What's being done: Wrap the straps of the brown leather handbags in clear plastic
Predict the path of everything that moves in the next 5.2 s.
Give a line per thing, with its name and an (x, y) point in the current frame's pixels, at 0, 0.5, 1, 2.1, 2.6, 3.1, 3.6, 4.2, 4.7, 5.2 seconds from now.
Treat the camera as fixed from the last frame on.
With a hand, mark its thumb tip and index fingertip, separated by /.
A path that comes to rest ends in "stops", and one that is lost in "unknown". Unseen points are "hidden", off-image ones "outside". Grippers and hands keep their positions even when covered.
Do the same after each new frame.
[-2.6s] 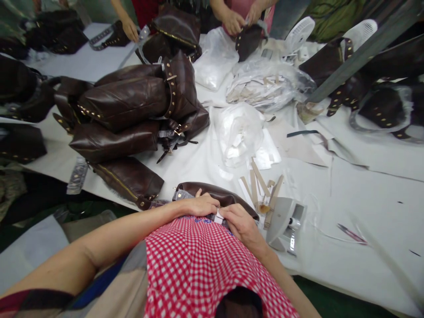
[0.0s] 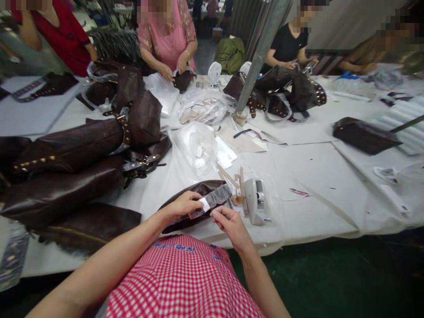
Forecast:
brown leather handbag with wrapped strap: (195, 201) (191, 201) (191, 201) (191, 203) (192, 206) (190, 204) (189, 204) (245, 166) (290, 136) (290, 136)
brown leather handbag with gold zipper: (89, 228) (89, 228) (89, 228) (89, 228) (89, 228) (89, 228) (89, 228) (89, 228) (89, 228) (83, 219)
piece of clear tape: (212, 211) (205, 207) (204, 208) hidden hidden hidden hidden hidden hidden hidden
right hand: (214, 212)/(213, 218) (206, 207)/(207, 216) (205, 209)/(204, 213) (206, 213)/(207, 211) (207, 213)/(211, 224) (210, 217)/(209, 215) (201, 201)/(193, 190) unknown

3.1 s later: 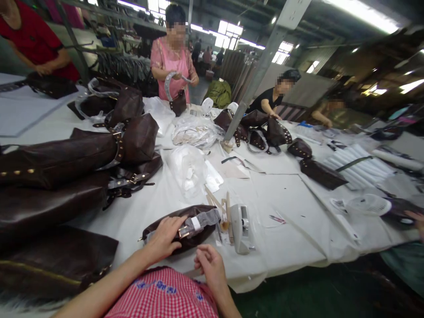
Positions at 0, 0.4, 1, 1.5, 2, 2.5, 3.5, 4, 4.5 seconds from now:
brown leather handbag with wrapped strap: (182, 228) (177, 225) (240, 196) (288, 173) stops
brown leather handbag with gold zipper: (56, 263) (56, 263) (56, 263) (56, 263) (85, 245) (29, 293) (144, 240) (136, 240) (144, 236)
left hand: (178, 239)/(189, 217) (162, 233)/(166, 221) (124, 248)/(130, 235) (71, 298)/(92, 263) (95, 271)/(106, 247) (126, 259)/(131, 247) (40, 272)/(62, 241) (97, 252)/(94, 247) (87, 262)/(82, 257)
right hand: (201, 243)/(200, 240) (193, 225)/(185, 213) unknown

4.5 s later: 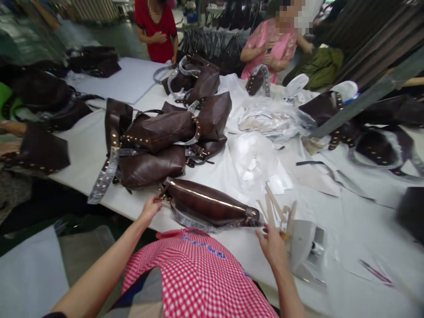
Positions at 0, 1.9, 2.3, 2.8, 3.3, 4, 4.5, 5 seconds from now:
brown leather handbag with gold zipper: (209, 204) (211, 180) (211, 180) (221, 199) (217, 202) (211, 202) (209, 203) (207, 204)

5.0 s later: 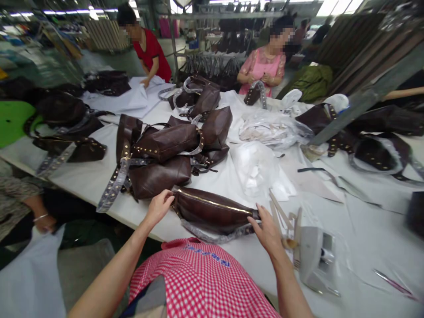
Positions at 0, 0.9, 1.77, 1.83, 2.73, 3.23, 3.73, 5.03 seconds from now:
brown leather handbag with gold zipper: (212, 211) (209, 200) (222, 202) (223, 201) (215, 200) (217, 200) stops
small clear plastic sleeve: hidden hidden hidden hidden hidden (255, 216) (270, 240) (261, 253)
left hand: (173, 197)/(173, 197) (173, 210)/(173, 213) (231, 224)/(221, 227) (232, 226)/(222, 230) (228, 250)/(230, 254) (234, 248)/(231, 250) (252, 258)/(247, 263) (266, 248)/(263, 242)
right hand: (250, 217)/(255, 204) (266, 170)/(260, 159) (240, 220)/(224, 226) (238, 216)/(224, 221) (254, 205)/(250, 202) (255, 217)/(258, 221) (270, 236)/(273, 237) (270, 254)/(262, 262)

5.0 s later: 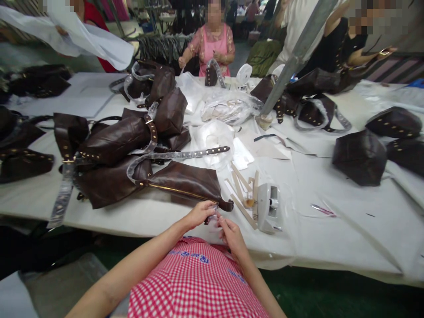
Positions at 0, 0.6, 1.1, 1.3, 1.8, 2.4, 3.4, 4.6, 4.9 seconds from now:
small clear plastic sleeve: (215, 218) (202, 212) (198, 217) (199, 223) (201, 226) (202, 223) (202, 222) (203, 217) (202, 220)
left hand: (217, 213)/(217, 209) (203, 206)/(204, 210) (201, 215)/(198, 217) (202, 224)/(200, 224) (205, 228)/(201, 222) (208, 226)/(203, 220) (204, 221)/(201, 225) (203, 217)/(201, 220) (201, 220)/(199, 223)
right hand: (221, 217)/(218, 226) (215, 199)/(211, 202) (209, 208)/(211, 205) (210, 206)/(213, 204) (209, 210)/(212, 202) (208, 212)/(212, 204) (208, 212)/(212, 209) (207, 212)/(214, 209) (211, 210)/(213, 207)

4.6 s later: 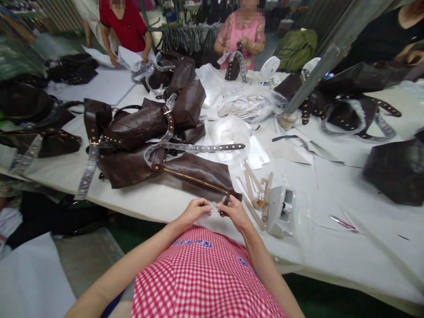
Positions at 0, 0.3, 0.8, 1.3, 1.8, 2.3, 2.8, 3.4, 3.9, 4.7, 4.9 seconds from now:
small clear plastic sleeve: (212, 208) (211, 212) (210, 214) (211, 211) (210, 212) (210, 214) (211, 214) (209, 219) stops
right hand: (217, 204)/(224, 203) (222, 203)/(223, 201) (225, 200)/(223, 200) (225, 199)/(226, 199) (223, 199)/(227, 198) stops

